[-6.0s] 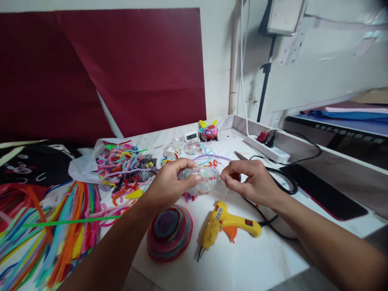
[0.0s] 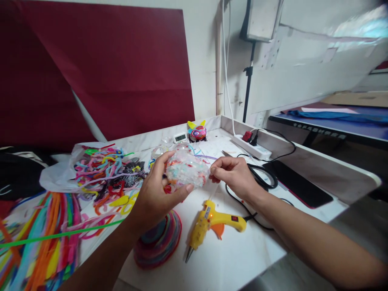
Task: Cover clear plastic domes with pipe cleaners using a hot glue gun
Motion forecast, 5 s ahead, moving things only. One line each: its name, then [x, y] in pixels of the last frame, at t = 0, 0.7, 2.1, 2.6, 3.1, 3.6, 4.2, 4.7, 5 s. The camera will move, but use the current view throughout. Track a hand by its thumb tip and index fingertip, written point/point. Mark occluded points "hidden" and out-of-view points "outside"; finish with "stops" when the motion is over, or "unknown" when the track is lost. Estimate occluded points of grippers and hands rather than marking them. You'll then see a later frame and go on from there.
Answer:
clear plastic dome with colorful glue residue: [188, 170] [184, 168] [185, 174] [173, 168] [185, 174] [194, 180] [192, 178] [196, 182] [196, 183]
left hand: [188, 186]/[174, 153] [187, 182]/[171, 152] [185, 192]/[174, 157] [175, 183]/[157, 148] [185, 191]/[182, 156] [190, 193]/[189, 160] [186, 191]/[189, 161] [184, 191]/[196, 166] [184, 192]/[196, 165]
right hand: [211, 173]/[212, 175] [209, 173]/[206, 175] [211, 178]/[211, 185] [214, 170]/[213, 173] [213, 163]/[221, 175] [206, 172]/[208, 180] [207, 168]/[201, 162] [210, 170]/[208, 174] [212, 172]/[210, 177]

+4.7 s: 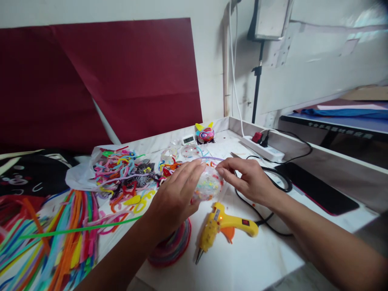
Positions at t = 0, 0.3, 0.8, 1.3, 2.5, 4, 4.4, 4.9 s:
clear plastic dome with colorful glue residue: [206, 184] [206, 184] [205, 183] [205, 181] [209, 187] [198, 178] stops
left hand: [194, 192]/[205, 167] [194, 193]/[206, 166] [193, 194]/[204, 167] [195, 192]/[199, 162] [194, 196]/[208, 169] [204, 192]/[196, 159] [202, 192]/[194, 157] [204, 193]/[192, 158]
right hand: [220, 171]/[217, 175] [221, 173]/[220, 178] [220, 171]/[221, 177] [223, 166]/[222, 172] [220, 173]/[222, 181] [221, 181]/[218, 189] [222, 182]/[217, 187] [222, 181]/[217, 184]

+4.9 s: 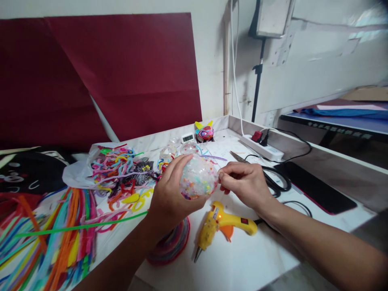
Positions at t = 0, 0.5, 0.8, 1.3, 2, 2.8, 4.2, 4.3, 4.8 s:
left hand: [203, 191]/[192, 157] [206, 194]/[191, 159] [211, 196]/[194, 162] [208, 192]/[193, 165] [203, 194]/[201, 162] [198, 191]/[207, 167] [198, 194]/[202, 164] [197, 192]/[201, 165] [195, 194]/[207, 168]
right hand: [222, 180]/[217, 183] [223, 177]/[219, 181] [226, 176]/[221, 183] [229, 174]/[226, 181] [217, 173]/[214, 177] [222, 180]/[220, 187] [217, 171]/[216, 175] [217, 171]/[215, 174] [220, 174]/[219, 180]

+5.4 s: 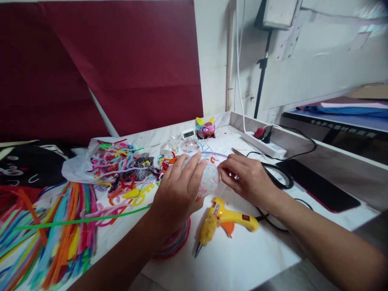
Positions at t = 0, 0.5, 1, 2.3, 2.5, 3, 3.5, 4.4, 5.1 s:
clear plastic dome with colorful glue residue: [202, 177] [204, 179] [204, 181] [205, 179] [205, 182] [201, 177] [199, 174] [205, 169] [208, 175]
left hand: [196, 189]/[206, 164] [202, 192]/[205, 163] [204, 194]/[206, 163] [202, 192]/[206, 163] [203, 195]/[207, 164] [201, 192]/[194, 156] [209, 191]/[190, 150] [186, 162]/[184, 165] [188, 171]/[186, 164]
right hand: [222, 170]/[220, 175] [226, 169]/[223, 175] [227, 170]/[224, 175] [224, 170]/[224, 175] [225, 171]/[225, 176] [225, 170]/[227, 177] [216, 176]/[216, 175] [225, 164]/[218, 163] [230, 175]/[223, 167]

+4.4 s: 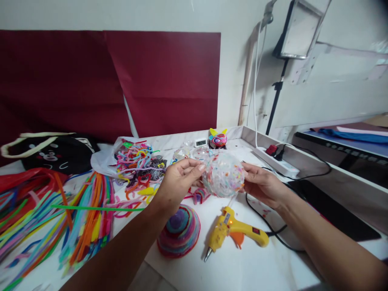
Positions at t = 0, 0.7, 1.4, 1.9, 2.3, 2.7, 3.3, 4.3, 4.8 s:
left hand: [208, 166]/[204, 169] [209, 175]/[206, 169] [214, 172]/[215, 169] [215, 175]/[214, 180] [218, 174]/[211, 182] [212, 174]/[211, 183] [211, 176]/[212, 184] stops
right hand: [242, 173]/[234, 171] [247, 183]/[239, 175] [240, 188]/[239, 182] [236, 190]/[236, 188] [236, 189]/[236, 186] [234, 189]/[234, 185] [237, 189]/[236, 186] stops

